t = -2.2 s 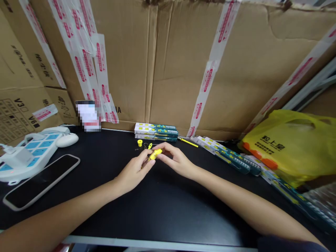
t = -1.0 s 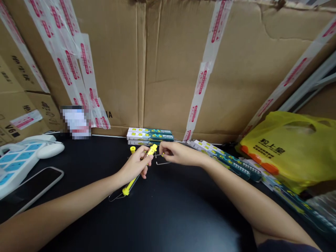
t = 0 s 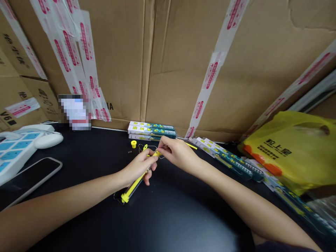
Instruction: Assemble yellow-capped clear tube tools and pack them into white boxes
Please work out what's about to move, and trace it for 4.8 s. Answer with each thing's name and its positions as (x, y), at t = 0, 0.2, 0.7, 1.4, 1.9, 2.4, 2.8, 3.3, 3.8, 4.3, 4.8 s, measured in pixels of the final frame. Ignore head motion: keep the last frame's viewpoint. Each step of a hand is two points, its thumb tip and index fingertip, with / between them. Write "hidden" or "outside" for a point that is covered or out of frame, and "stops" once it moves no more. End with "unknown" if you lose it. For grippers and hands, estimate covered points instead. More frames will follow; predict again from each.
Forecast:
clear tube tool with yellow caps: (140, 177) (137, 180) (139, 170) (140, 174) (139, 174) (138, 170) (145, 152) (148, 150) (150, 149) (149, 157) (166, 157)
metal wire loop handle: (161, 155) (158, 158) (158, 150) (158, 138) (159, 137) (158, 136) (164, 143) hidden hidden hidden hidden
left hand: (160, 155)/(156, 159) (159, 153)/(155, 159) (154, 145)/(150, 152) (153, 145)/(151, 160) (153, 145)/(145, 162) (153, 144)/(147, 159) (154, 149)/(151, 148) (157, 150)/(152, 147) (157, 150)/(152, 152) (160, 148)/(158, 150) (169, 164)/(168, 163)
right hand: (158, 151)/(161, 152) (156, 153)/(159, 154) (153, 150)/(157, 152) (154, 148)/(161, 151) (157, 145)/(162, 150) (155, 148)/(157, 153) (164, 144)/(162, 147) (158, 152)/(158, 151) (158, 152)/(157, 149) (163, 137)/(158, 141) (178, 124)/(170, 138)

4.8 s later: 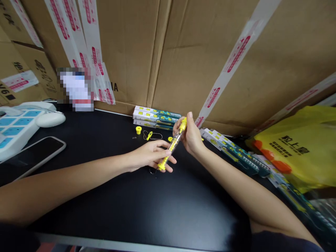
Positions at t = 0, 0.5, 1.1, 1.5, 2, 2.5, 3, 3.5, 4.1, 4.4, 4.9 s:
clear tube tool with yellow caps: (173, 145) (179, 143) (184, 135) (185, 131) (188, 131) (185, 132) (181, 138) (196, 125) (191, 132) (193, 131) (190, 134)
left hand: (176, 152)/(174, 151) (179, 168)/(178, 159) (177, 158)/(171, 161) (175, 154)/(173, 160) (175, 155)/(175, 160) (171, 156)/(167, 156) (178, 161)/(177, 158) (172, 158)/(172, 156) (174, 173)/(169, 183) (175, 174)/(168, 187) (176, 175)/(168, 187)
right hand: (190, 111)/(179, 126) (205, 107)/(185, 124) (205, 102)/(193, 118) (190, 106)/(193, 114) (194, 105)/(195, 112) (194, 107)/(196, 115) (185, 111)/(184, 119) (209, 97)/(203, 110) (203, 100)/(197, 113) (208, 99)/(197, 113) (209, 96)/(198, 111)

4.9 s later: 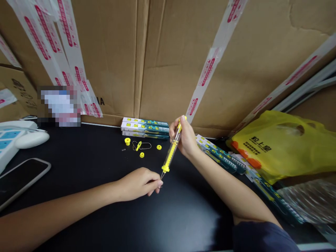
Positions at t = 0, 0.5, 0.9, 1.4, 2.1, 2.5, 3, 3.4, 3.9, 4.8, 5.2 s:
clear tube tool with yellow caps: (174, 145) (165, 157) (148, 160) (140, 155) (138, 143) (135, 141) (142, 149) (141, 150) (140, 153) (138, 157) (155, 144)
long white and teal box: (220, 151) (220, 151) (220, 151) (219, 149) (174, 152) (174, 149) (173, 151) (188, 149) (184, 153) (179, 160) (184, 149)
left hand: (164, 184)/(158, 197) (160, 162)/(158, 150) (154, 151)/(156, 148) (148, 143)/(150, 140) (151, 146)/(145, 147) (152, 146)/(147, 139) (155, 153)/(150, 153) (149, 153)/(153, 146) (150, 157)/(146, 155) (147, 166)/(159, 152) (143, 149)/(144, 141)
right hand: (186, 111)/(179, 123) (174, 125)/(166, 138) (171, 125)/(165, 130) (200, 147)/(197, 140) (170, 159)/(165, 152) (165, 153)/(160, 146) (155, 160)/(157, 148) (163, 156)/(166, 149) (159, 163)/(161, 155) (151, 168)/(153, 160) (163, 150)/(161, 146)

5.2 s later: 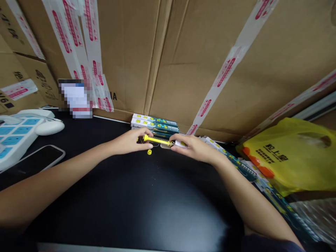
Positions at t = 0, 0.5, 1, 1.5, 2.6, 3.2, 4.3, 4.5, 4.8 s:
clear tube tool with yellow caps: (164, 142) (167, 144) (162, 153) (162, 155) hidden hidden hidden hidden hidden
long white and teal box: (195, 149) (195, 150) (189, 159) (189, 159) (182, 163) (177, 157) stops
left hand: (152, 146)/(153, 138) (155, 144)/(152, 144) (159, 157)/(156, 158) (160, 156)/(159, 159) (156, 156)/(158, 160) (157, 159)/(161, 141) (159, 150)/(154, 150) (158, 148)/(153, 146) (160, 152)/(152, 155)
right hand: (172, 149)/(170, 144) (170, 152)/(172, 143) (161, 163)/(164, 152) (159, 167)/(163, 155) (153, 168)/(156, 153) (158, 163)/(160, 148) (157, 159)/(156, 151) stops

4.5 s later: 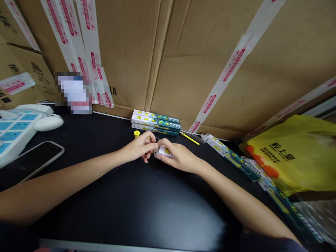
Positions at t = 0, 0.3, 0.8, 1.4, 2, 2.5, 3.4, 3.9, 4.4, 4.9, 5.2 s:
long white and teal box: (180, 157) (180, 158) (181, 160) (181, 158) (181, 162) (183, 159) (172, 148) (168, 142) (163, 140) (159, 110) (158, 111)
left hand: (159, 145)/(154, 143) (161, 150)/(153, 153) (158, 151)/(151, 156) (161, 150)/(152, 156) (161, 151)/(152, 157) (161, 154)/(156, 155) (150, 142)/(148, 138) (149, 136)/(150, 119) (139, 118)/(141, 109) (134, 106)/(134, 103) (136, 111)/(135, 104)
right hand: (158, 157)/(157, 150) (158, 159)/(158, 148) (158, 161)/(159, 151) (159, 160)/(160, 150) (157, 162)/(157, 152) (158, 160)/(161, 150) (185, 160)/(188, 154) (184, 158)/(188, 152) (181, 160)/(183, 152) (178, 118)/(181, 110) (178, 118)/(177, 115)

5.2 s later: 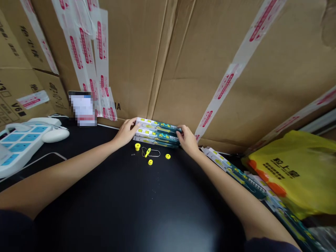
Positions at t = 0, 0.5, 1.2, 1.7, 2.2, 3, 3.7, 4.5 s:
thin yellow rod with spring: (190, 153) (190, 153) (190, 153) (193, 152) (134, 192) (132, 160) (122, 151) (130, 170)
small yellow round cap: (150, 162) (150, 162) (150, 162) (150, 162) (151, 161) (153, 160) (154, 159) (162, 161)
left hand: (139, 125)/(138, 118) (141, 158)/(143, 157) (137, 158)/(139, 158) (139, 159)/(140, 157) (144, 160)/(141, 142) (136, 156)/(139, 153) (133, 145)/(130, 147) (141, 163)/(138, 166)
right hand: (178, 132)/(178, 129) (166, 183)/(166, 185) (194, 156)/(193, 155) (193, 155)/(193, 157) (145, 180)/(146, 180) (154, 162)/(152, 160) (148, 152)/(146, 153) (171, 159)/(168, 157)

